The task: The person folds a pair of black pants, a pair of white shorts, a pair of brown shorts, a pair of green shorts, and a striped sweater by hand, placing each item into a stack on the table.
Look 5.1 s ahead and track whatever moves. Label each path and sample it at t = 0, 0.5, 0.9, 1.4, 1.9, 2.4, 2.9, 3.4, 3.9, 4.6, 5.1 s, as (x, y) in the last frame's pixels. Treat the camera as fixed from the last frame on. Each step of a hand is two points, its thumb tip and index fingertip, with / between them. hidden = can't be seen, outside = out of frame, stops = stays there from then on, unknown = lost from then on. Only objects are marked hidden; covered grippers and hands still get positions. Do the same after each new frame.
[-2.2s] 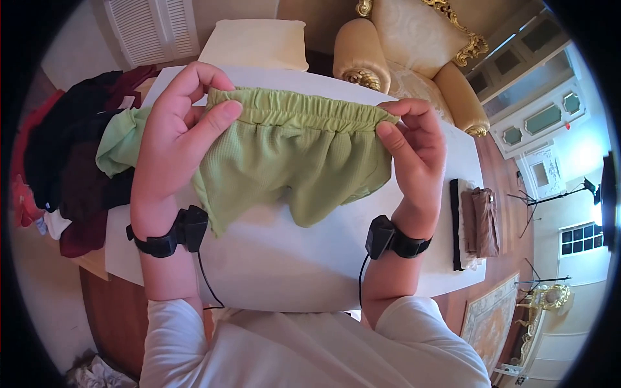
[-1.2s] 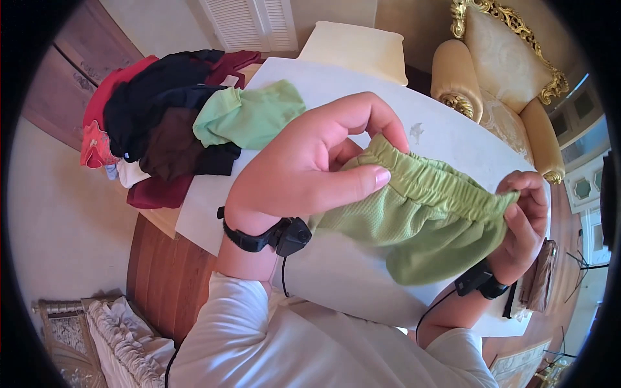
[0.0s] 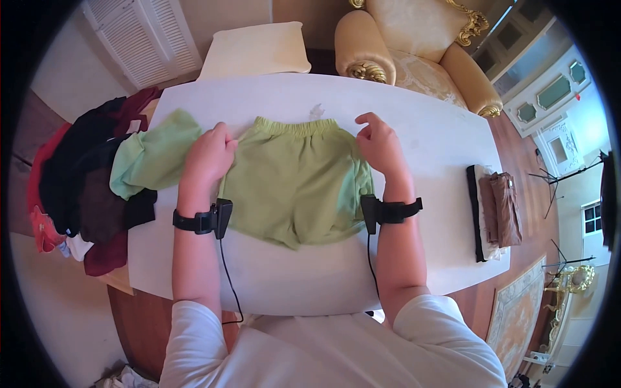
green shorts with elastic waistband: (296, 179) (293, 154) (291, 146) (289, 145) (294, 145) (294, 145) (289, 146) (289, 147) (287, 148) stops
left hand: (237, 146)/(224, 144) (238, 147)/(222, 142) (233, 164)/(219, 152) (227, 158)/(216, 152) (231, 149)/(224, 157) (233, 135)/(232, 129) (265, 152)/(264, 141) (263, 174)/(256, 160) (250, 166)/(253, 152) (271, 172)/(268, 162) (268, 175)/(270, 161)
right hand: (357, 141)/(360, 126) (362, 141)/(368, 111) (354, 175)/(351, 156) (370, 165)/(364, 160) (355, 149)/(372, 135) (363, 140)/(366, 124) (318, 161)/(315, 141) (313, 168)/(316, 141) (316, 160)/(312, 151) (304, 170)/(294, 156) (302, 163)/(300, 154)

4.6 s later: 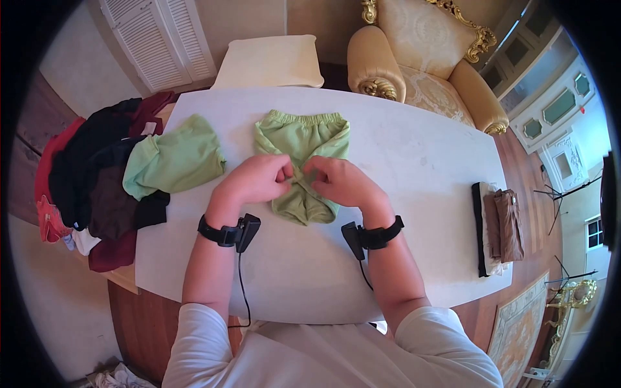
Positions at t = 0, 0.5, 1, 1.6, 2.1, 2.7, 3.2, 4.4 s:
green shorts with elastic waistband: (303, 163) (302, 166) (310, 170) (312, 169) (311, 171) (309, 170) (314, 170) (320, 164)
left hand: (286, 184)/(284, 173) (283, 187)/(284, 173) (297, 196)/(301, 184) (305, 197)/(303, 189) (283, 173)/(280, 166) (303, 196)/(296, 175) (304, 196)/(309, 176) (319, 190)/(316, 175)
right hand: (318, 184)/(309, 169) (316, 177)/(314, 167) (329, 181)/(326, 177) (334, 174)/(332, 161) (329, 175)/(335, 145) (314, 188)/(324, 179) (334, 191)/(335, 182) (337, 180)/(338, 172)

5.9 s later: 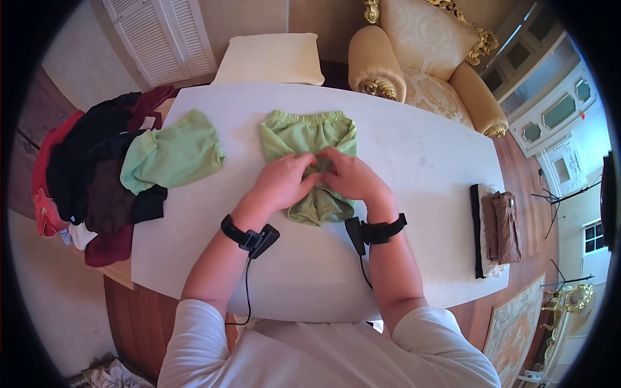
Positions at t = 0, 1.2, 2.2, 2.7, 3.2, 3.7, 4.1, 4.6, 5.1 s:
green shorts with elastic waistband: (312, 160) (313, 178) (316, 183) (315, 183) (317, 182) (308, 187) (311, 190) (313, 191) (308, 189)
left hand: (314, 178)/(311, 163) (310, 207)/(307, 199) (308, 218)/(300, 203) (307, 218)/(300, 203) (311, 215)/(302, 204) (270, 147)/(258, 136) (272, 157)/(267, 153) (292, 195)/(286, 184) (286, 191)/(280, 185)
right hand: (325, 178)/(325, 161) (358, 159)/(352, 147) (364, 172)/(367, 164) (359, 173)/(368, 170) (357, 159)/(371, 149) (358, 162)/(365, 147) (358, 158)/(364, 144) (349, 155)/(354, 138) (325, 238)/(322, 215)

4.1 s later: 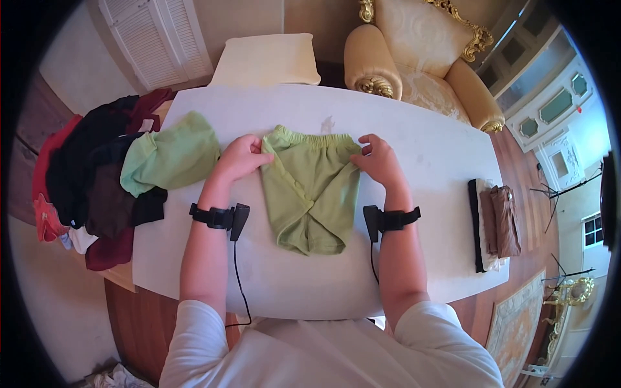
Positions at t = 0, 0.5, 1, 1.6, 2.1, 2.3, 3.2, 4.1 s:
green shorts with elastic waistband: (310, 188) (312, 189) (307, 187) (311, 195) (317, 221) (320, 213) (309, 191) (316, 192)
left hand: (271, 157)/(266, 153) (291, 193)/(286, 183) (286, 190)/(280, 183) (262, 158)/(252, 153) (310, 212)/(294, 201) (310, 217)/(306, 197) (280, 170)/(273, 161) (305, 209)/(306, 188)
right hand: (356, 156)/(362, 142) (347, 152)/(351, 136) (325, 235)/(322, 213) (321, 247)/(310, 237) (345, 247)/(332, 242) (335, 204)/(330, 199) (339, 185)/(339, 152) (348, 184)/(341, 164)

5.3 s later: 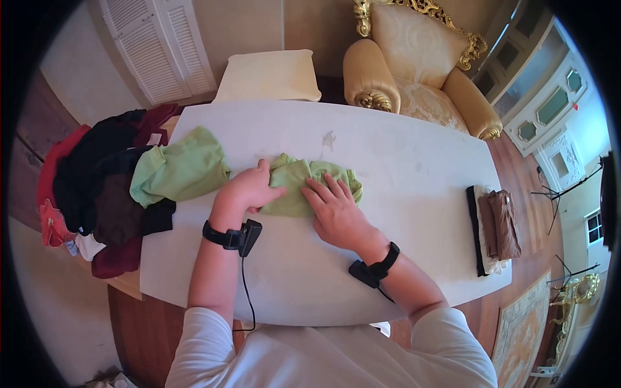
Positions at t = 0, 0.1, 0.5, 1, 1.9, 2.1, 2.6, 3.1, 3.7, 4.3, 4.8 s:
green shorts with elastic waistband: (306, 188) (305, 187) (325, 161) (351, 153) (309, 204) (306, 202) (311, 196) (312, 193) (314, 191) stops
left hand: (283, 194)/(265, 173) (285, 189)/(269, 166) (306, 152)/(293, 123) (321, 173)/(333, 156) (272, 200)/(264, 186) (276, 190)/(271, 182) (288, 170)/(290, 164) (284, 186)/(284, 170) (286, 176)/(285, 166) (284, 192)/(273, 171) (310, 201)/(296, 171)
right hand: (322, 216)/(307, 188) (320, 217)/(308, 186) (333, 185)/(334, 163) (375, 150)/(361, 134) (350, 191)/(360, 180) (345, 189)/(354, 181) (350, 177)/(357, 180) (348, 181)/(357, 181) (354, 174)/(367, 174) (359, 183)/(367, 166) (335, 202)/(335, 188)

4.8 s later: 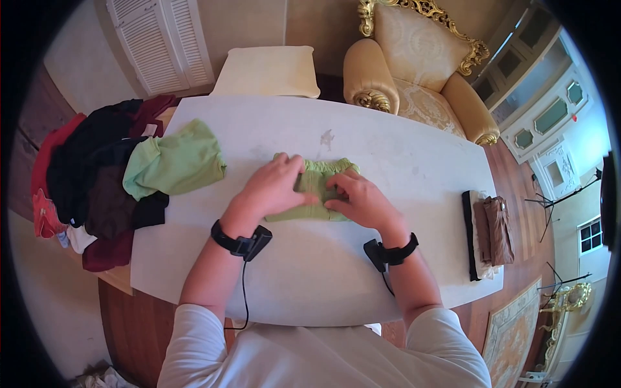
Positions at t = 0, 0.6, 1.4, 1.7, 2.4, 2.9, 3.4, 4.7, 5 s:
green shorts with elastic waistband: (314, 190) (318, 192) (313, 194) (321, 215) (315, 223) (318, 230) (318, 226) (512, 210) (508, 223)
left hand: (307, 200)/(294, 169) (314, 199)/(310, 180) (279, 172)/(271, 169) (287, 182)/(279, 180) (300, 191)/(286, 182) (306, 197)/(311, 189) (305, 188)/(310, 177) (295, 160)/(293, 163) (295, 159)/(293, 162)
right hand: (332, 202)/(333, 187) (338, 196)/(335, 177) (340, 199)/(335, 177) (342, 197)/(346, 183) (323, 211)/(333, 195) (328, 221)/(334, 205) (329, 215)/(330, 205) (526, 204)/(520, 191) (523, 217)/(517, 207)

